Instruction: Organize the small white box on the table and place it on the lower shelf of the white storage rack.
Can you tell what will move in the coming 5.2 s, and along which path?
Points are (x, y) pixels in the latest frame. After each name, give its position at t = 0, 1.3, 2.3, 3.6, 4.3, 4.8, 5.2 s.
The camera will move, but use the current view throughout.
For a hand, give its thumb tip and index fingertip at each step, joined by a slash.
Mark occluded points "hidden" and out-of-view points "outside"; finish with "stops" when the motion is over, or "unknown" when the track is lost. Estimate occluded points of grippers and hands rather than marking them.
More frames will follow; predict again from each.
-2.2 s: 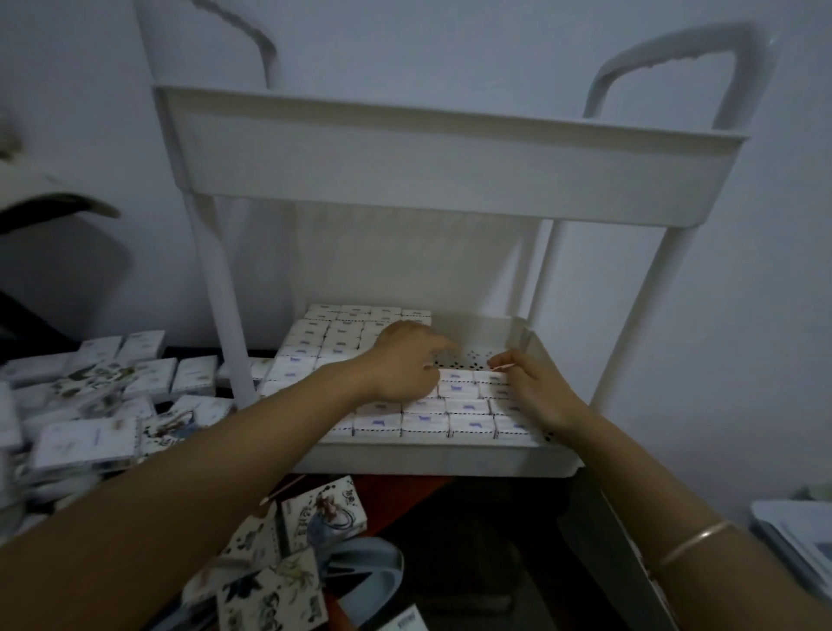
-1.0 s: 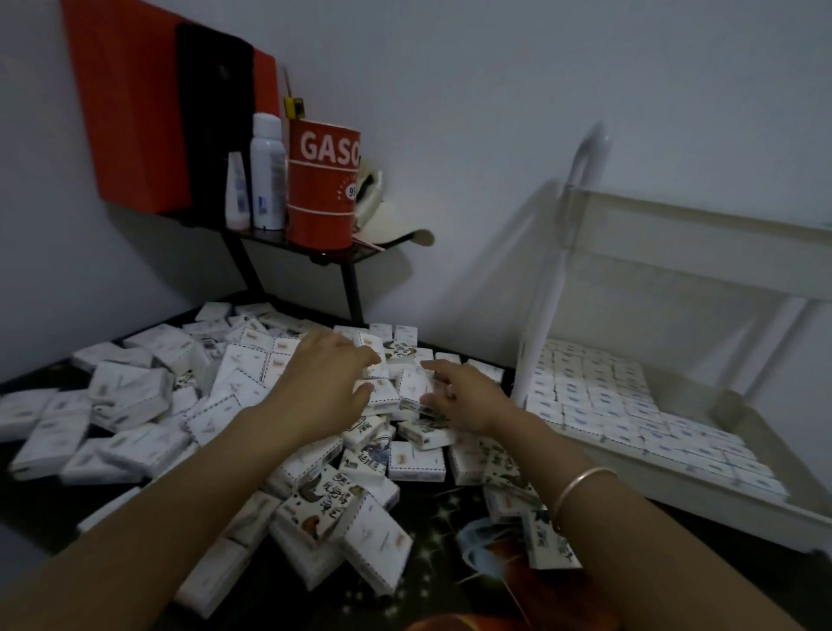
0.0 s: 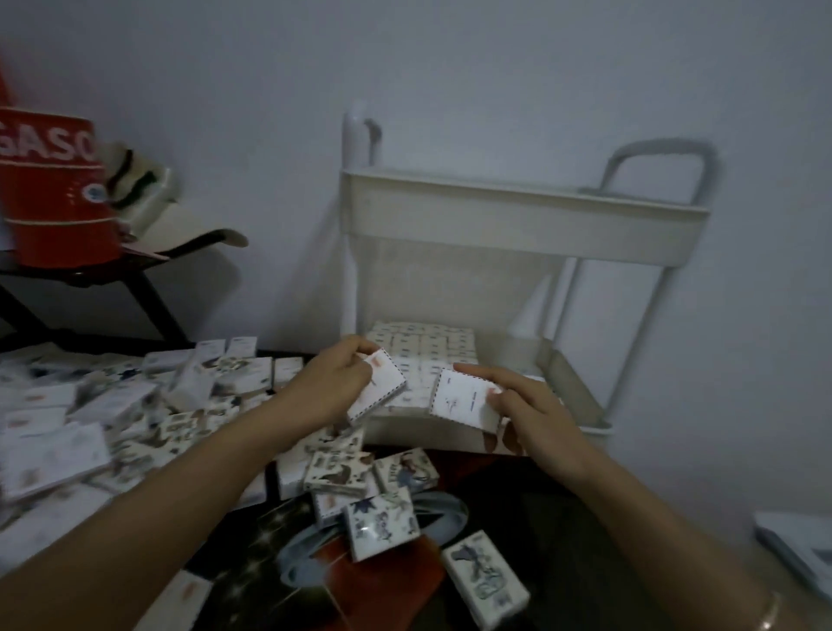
small white box: (377, 381) (488, 387) hidden hidden hidden hidden hidden
small white box: (464, 398) (525, 374) hidden hidden hidden hidden hidden
small white box: hidden hidden (247, 377) (371, 405) (495, 341) (494, 355) (490, 364)
small white box: hidden hidden hidden (441, 405) (527, 328) (527, 347) (518, 367)
left hand: (373, 359)/(386, 352) (503, 367)/(496, 364) (231, 383)/(252, 364) (367, 392)/(376, 374) (493, 335)/(494, 314) (487, 359)/(498, 345) (471, 363)/(492, 355)
right hand: (493, 388)/(455, 368) (531, 373)/(518, 362) (309, 411)/(300, 402) (444, 404)/(438, 385) (527, 328)/(539, 300) (528, 344)/(526, 330) (533, 360)/(515, 359)

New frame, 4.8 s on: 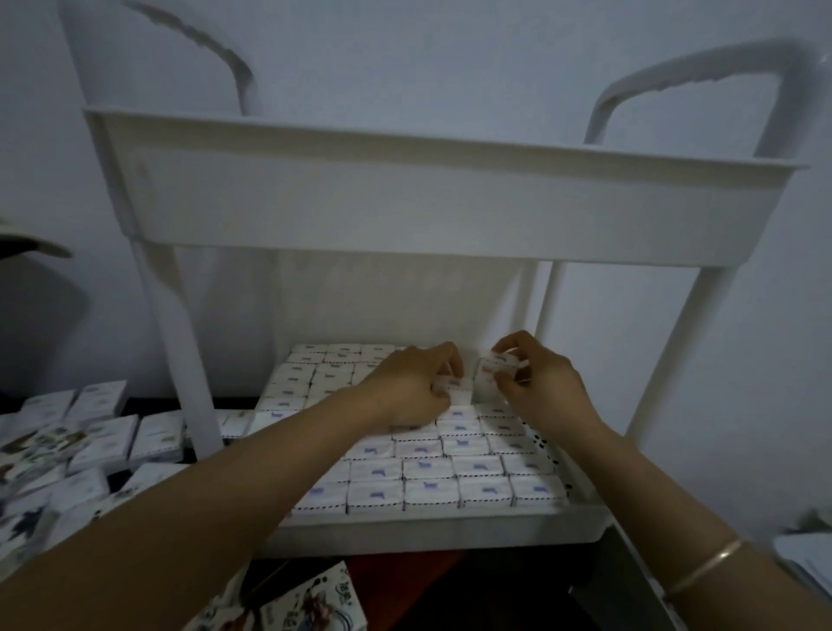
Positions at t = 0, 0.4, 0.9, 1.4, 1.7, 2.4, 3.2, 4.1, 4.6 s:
small white box: (498, 375) (488, 399) hidden hidden hidden hidden hidden hidden hidden
small white box: outside outside outside outside outside outside outside (471, 341) (453, 381)
small white box: hidden hidden hidden hidden hidden outside outside (517, 352) (490, 370)
left hand: (445, 394)/(460, 373) (424, 403)/(452, 386) (197, 511)/(241, 526) outside outside outside outside (481, 340)/(469, 324) (446, 388)/(466, 372)
right hand: (499, 371)/(496, 351) (507, 388)/(483, 386) (328, 468)/(313, 441) outside outside outside outside (513, 327)/(523, 307) (467, 362)/(487, 360)

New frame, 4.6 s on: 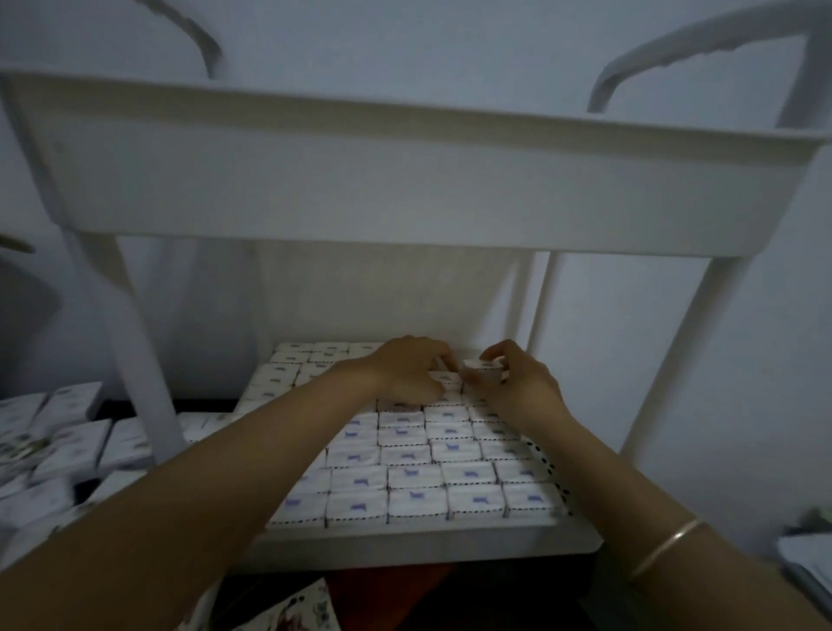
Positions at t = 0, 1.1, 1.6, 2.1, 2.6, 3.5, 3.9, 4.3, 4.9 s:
small white box: outside outside outside outside outside (408, 360) (437, 339) (442, 365) (405, 371)
small white box: outside outside outside outside outside (493, 393) (494, 337) hidden hidden
left hand: (437, 388)/(459, 371) outside outside outside outside (396, 368)/(382, 338) (431, 332)/(442, 310) (431, 375)/(451, 354) (410, 376)/(422, 363)
right hand: (459, 361)/(481, 358) (136, 564)/(113, 568) (93, 629)/(87, 613) outside outside (499, 382)/(507, 361) (500, 329)/(515, 289) (482, 325)/(500, 351) (462, 337)/(496, 361)

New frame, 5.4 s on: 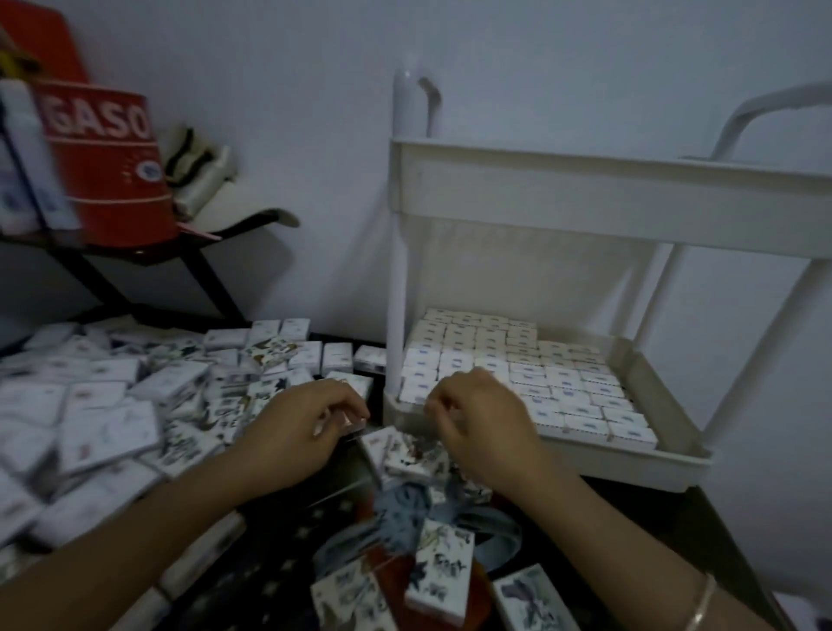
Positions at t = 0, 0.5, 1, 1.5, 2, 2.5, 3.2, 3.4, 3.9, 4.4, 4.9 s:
small white box: hidden hidden (213, 549) (272, 505) (402, 470) (536, 341) (557, 324) (554, 340) hidden hidden hidden
small white box: (378, 449) (354, 469) (328, 492) (374, 484) (526, 534) (601, 400) (603, 308) (587, 336) hidden hidden hidden
bunch of small white boxes: hidden hidden hidden hidden hidden hidden hidden hidden hidden (21, 483) outside
left hand: (343, 410)/(370, 415) (279, 415)/(309, 419) (203, 581)/(267, 509) (282, 558)/(298, 463) (408, 465)/(425, 427) (539, 337)/(545, 302) (555, 319)/(560, 305) (547, 338)/(556, 329) (530, 346)/(551, 337) (249, 443)/(282, 440) outside
right hand: (431, 397)/(433, 410) (336, 475)/(352, 450) (308, 510)/(311, 462) (340, 499)/(363, 434) (513, 467)/(494, 488) (600, 375)/(605, 353) (613, 292)/(614, 283) (592, 331)/(578, 321) (568, 332)/(564, 308) (286, 432)/(277, 426) outside

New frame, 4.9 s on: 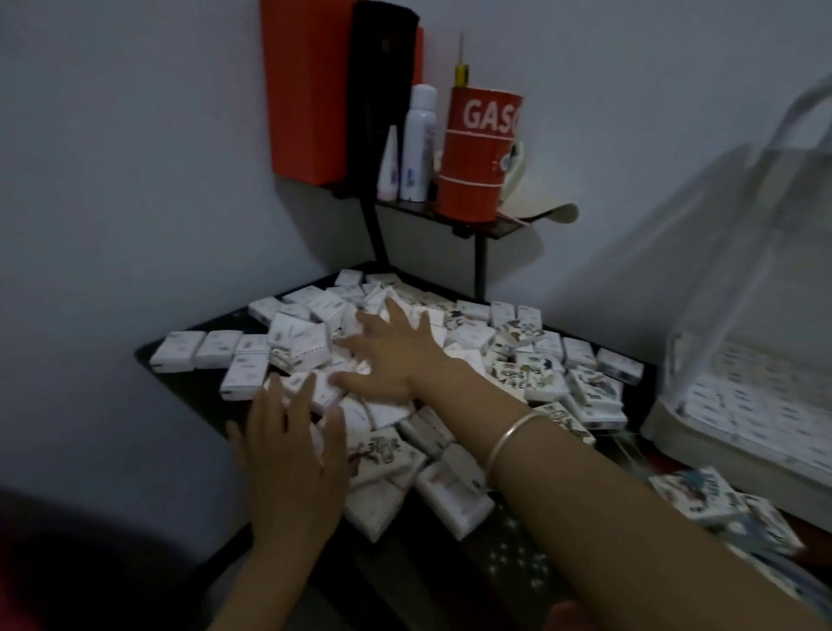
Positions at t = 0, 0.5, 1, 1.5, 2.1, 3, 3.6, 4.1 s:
small white box: hidden hidden hidden hidden (532, 404) outside outside outside
small white box: hidden hidden hidden (550, 473) (544, 469) outside outside outside
bunch of small white boxes: (377, 390) (431, 423) (501, 450) (530, 430) hidden hidden hidden hidden
left hand: (336, 407)/(313, 376) (436, 459)/(395, 406) (490, 480)/(457, 429) (484, 401)/(488, 362) (535, 386)/(532, 362) (828, 402)/outside outside outside
right hand: (332, 375)/(336, 338) (398, 401)/(397, 368) (478, 422)/(481, 352) (602, 397)/(575, 379) (522, 496)/(565, 445) outside outside outside

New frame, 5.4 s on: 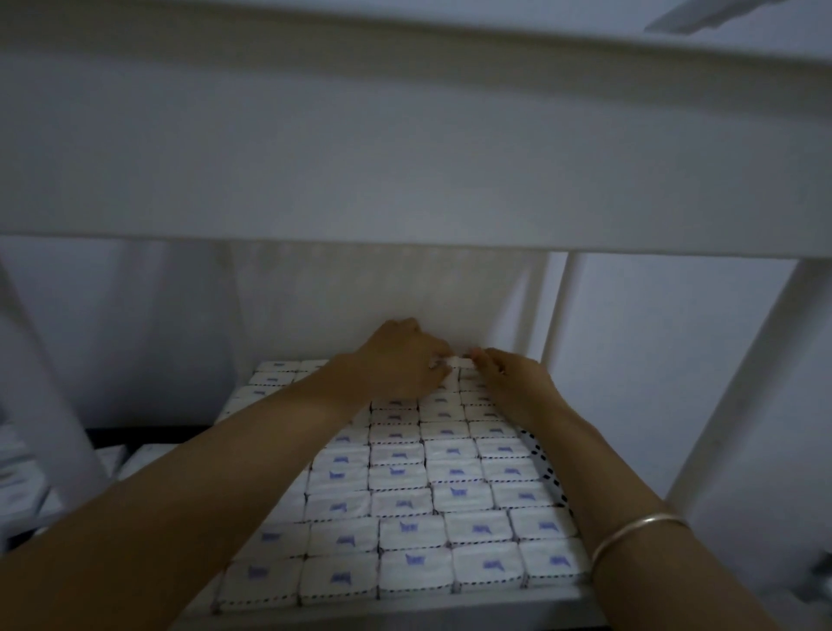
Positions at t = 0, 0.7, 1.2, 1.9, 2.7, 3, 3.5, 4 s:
small white box: hidden hidden outside outside outside (405, 472) (426, 327) (426, 326)
small white box: hidden hidden hidden outside outside (541, 554) (485, 335) (467, 351)
left hand: (448, 358)/(453, 344) (400, 376)/(431, 352) outside unknown
right hand: (478, 348)/(468, 356) (475, 344)/(477, 350) outside outside outside (559, 509)/(574, 528) (522, 304)/(507, 329) (507, 293)/(458, 348)

